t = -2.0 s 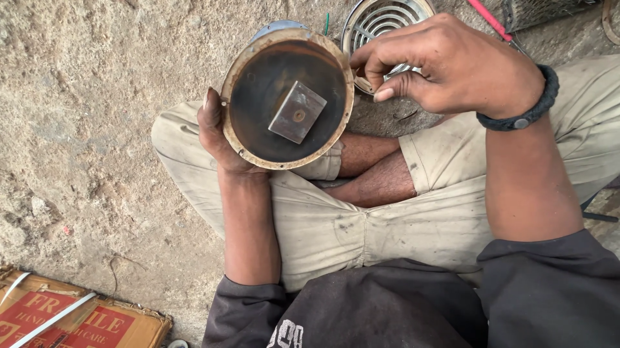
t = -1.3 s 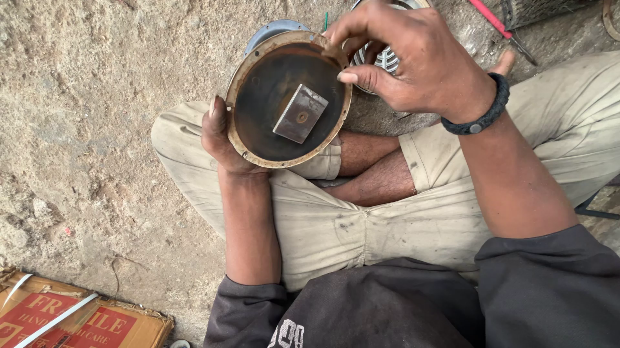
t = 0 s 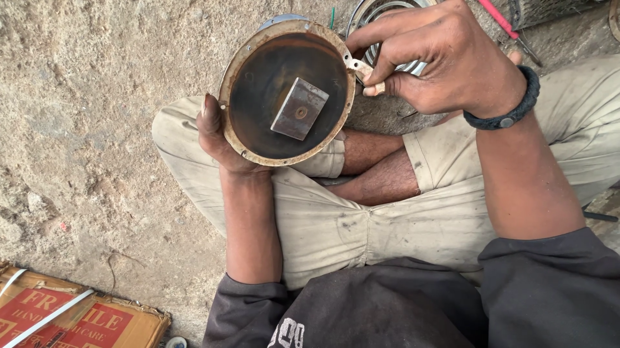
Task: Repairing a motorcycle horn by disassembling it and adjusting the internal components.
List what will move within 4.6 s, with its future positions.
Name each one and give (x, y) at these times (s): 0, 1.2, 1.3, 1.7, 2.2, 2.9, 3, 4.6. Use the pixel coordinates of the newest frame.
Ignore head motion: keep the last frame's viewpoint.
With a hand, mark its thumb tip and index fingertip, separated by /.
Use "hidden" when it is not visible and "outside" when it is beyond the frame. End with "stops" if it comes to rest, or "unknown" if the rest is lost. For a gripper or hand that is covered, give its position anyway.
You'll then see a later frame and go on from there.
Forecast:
round black horn diaphragm: (287, 94) (273, 85) (272, 85) (270, 82) (272, 78) (264, 82) (276, 83) (288, 75)
torn paper gasket piece: (368, 77) (401, 27) (401, 12) hidden hidden hidden hidden hidden
left hand: (202, 102)/(256, 70) (181, 95)/(233, 63) (179, 93)/(231, 63) (177, 91)/(226, 59) (182, 85)/(230, 55) (166, 96)/(239, 63) (179, 96)/(258, 58) (202, 91)/(261, 56)
right hand: (385, 75)/(380, 78) (398, 4)/(396, 15) outside/(399, 9) (403, 8)/(396, 9) outside/(432, 14) (441, 145)/(399, 153) (415, 117)/(382, 118) (362, 100)/(349, 6)

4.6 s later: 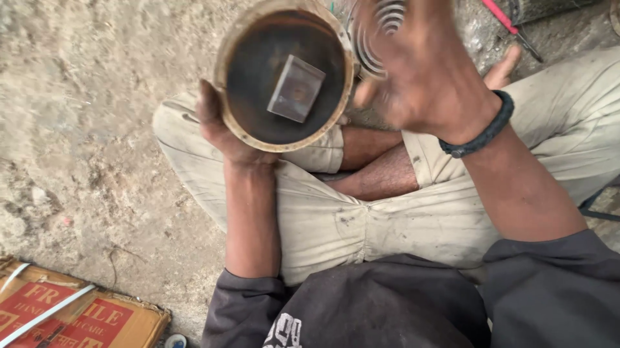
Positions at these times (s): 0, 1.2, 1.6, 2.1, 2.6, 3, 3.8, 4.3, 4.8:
round black horn diaphragm: (285, 74) (336, 160) (354, 172) (306, 80) (343, 122) (385, 287) (543, 113) (473, 134) (424, 132)
horn housing with coil: hidden (276, 44) (276, 44) (276, 44) (276, 44) (299, 74) (349, 91) (363, 194) (366, 192)
left hand: (200, 89)/(258, 56) (258, 158)/(287, 126) (263, 139)/(285, 103) (260, 82)/(263, 70) (285, 86)/(275, 71) (261, 83)/(250, 96) (310, 78)/(298, 69) (294, 214)/(293, 178) (298, 196)/(317, 155)
right hand: (357, 96)/(343, 4) outside outside (352, 52)/(323, 46) (382, 83)/(336, 86) (415, 124)/(361, 109) (492, 112)/(446, 68) (554, 158)/(492, 79) (547, 123)/(443, 83)

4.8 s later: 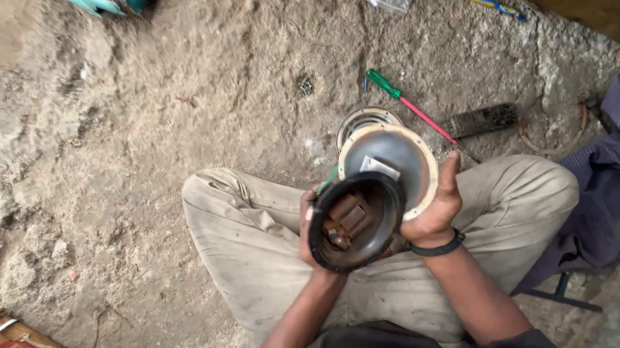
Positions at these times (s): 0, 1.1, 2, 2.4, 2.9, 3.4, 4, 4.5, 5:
round black horn diaphragm: (389, 166) (452, 248) (355, 205) (356, 201) stops
horn housing with coil: (356, 222) (324, 200) hidden hidden hidden hidden hidden hidden hidden
left hand: (306, 212)/(320, 185) (286, 199)/(314, 174) (323, 193)/(349, 180) (323, 193)/(350, 179) (326, 194)/(352, 180) (326, 195)/(351, 182) (325, 197)/(351, 184) (323, 195)/(350, 186) (324, 202)/(351, 191)
right hand: (455, 155)/(398, 139) (425, 239)/(438, 214) (352, 235)/(348, 192) (350, 225)/(349, 187) (347, 223)/(349, 187) stops

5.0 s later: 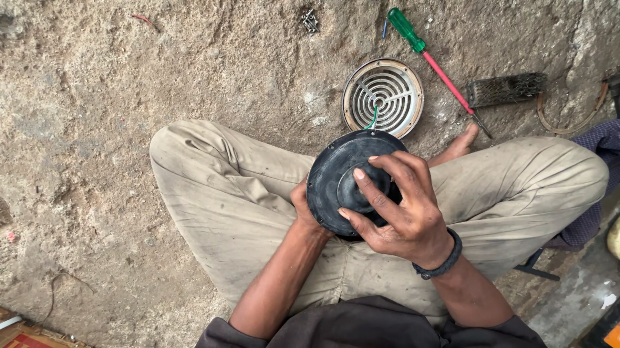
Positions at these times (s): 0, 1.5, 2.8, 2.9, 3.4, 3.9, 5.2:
left hand: (311, 171)/(344, 160) (309, 167)/(339, 154) (307, 164)/(335, 155) (307, 164)/(335, 155) (307, 165)/(336, 155) (301, 163)/(337, 140) (304, 169)/(336, 154)
right hand: (344, 212)/(355, 175) (345, 222)/(361, 172) (395, 151)/(394, 152) (395, 150)/(395, 152) (397, 148)/(398, 154) (399, 149)/(398, 149) (398, 155)/(397, 151)

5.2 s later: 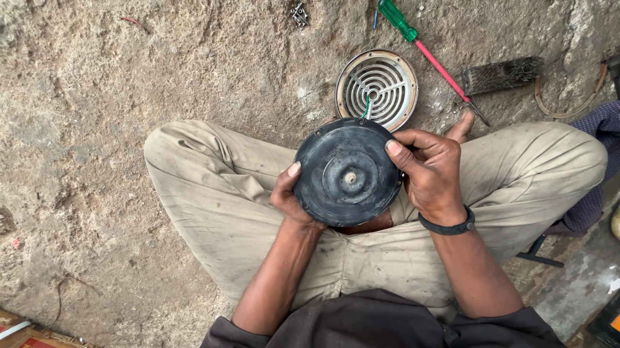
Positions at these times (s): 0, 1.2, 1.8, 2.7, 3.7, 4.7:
round black horn diaphragm: (349, 173) (347, 173) (344, 174) (346, 173) (344, 173) (312, 170)
left hand: (295, 165)/(328, 148) (285, 158)/(323, 144) (289, 158)/(324, 144) (289, 158)/(324, 143) (287, 159)/(319, 144) (269, 191)/(287, 140)
right hand: (388, 147)/(387, 142) (388, 143)/(389, 149) (388, 145)/(387, 154) (387, 142)/(388, 157) (387, 143)/(386, 151) (391, 143)/(380, 154)

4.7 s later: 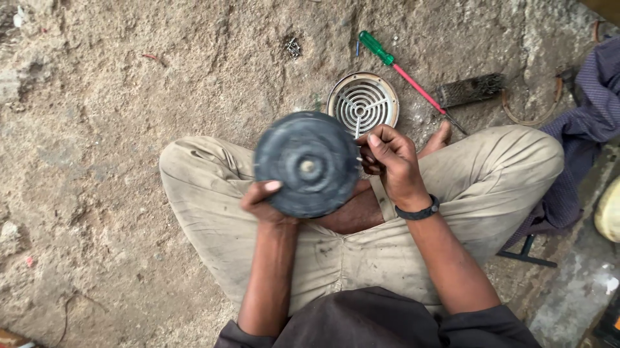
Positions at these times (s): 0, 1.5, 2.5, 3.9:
round black horn diaphragm: (307, 164) (269, 137) (279, 141) (283, 139)
round chrome horn grille: (362, 107) (362, 107) (362, 107) (344, 125)
left hand: (270, 183)/(284, 141) (243, 166)/(253, 125) (252, 165)/(263, 123) (255, 162)/(265, 123)
right hand: (374, 136)/(366, 147) (329, 32)/(335, 27) (381, 58)/(384, 51) (359, 88)/(358, 86)

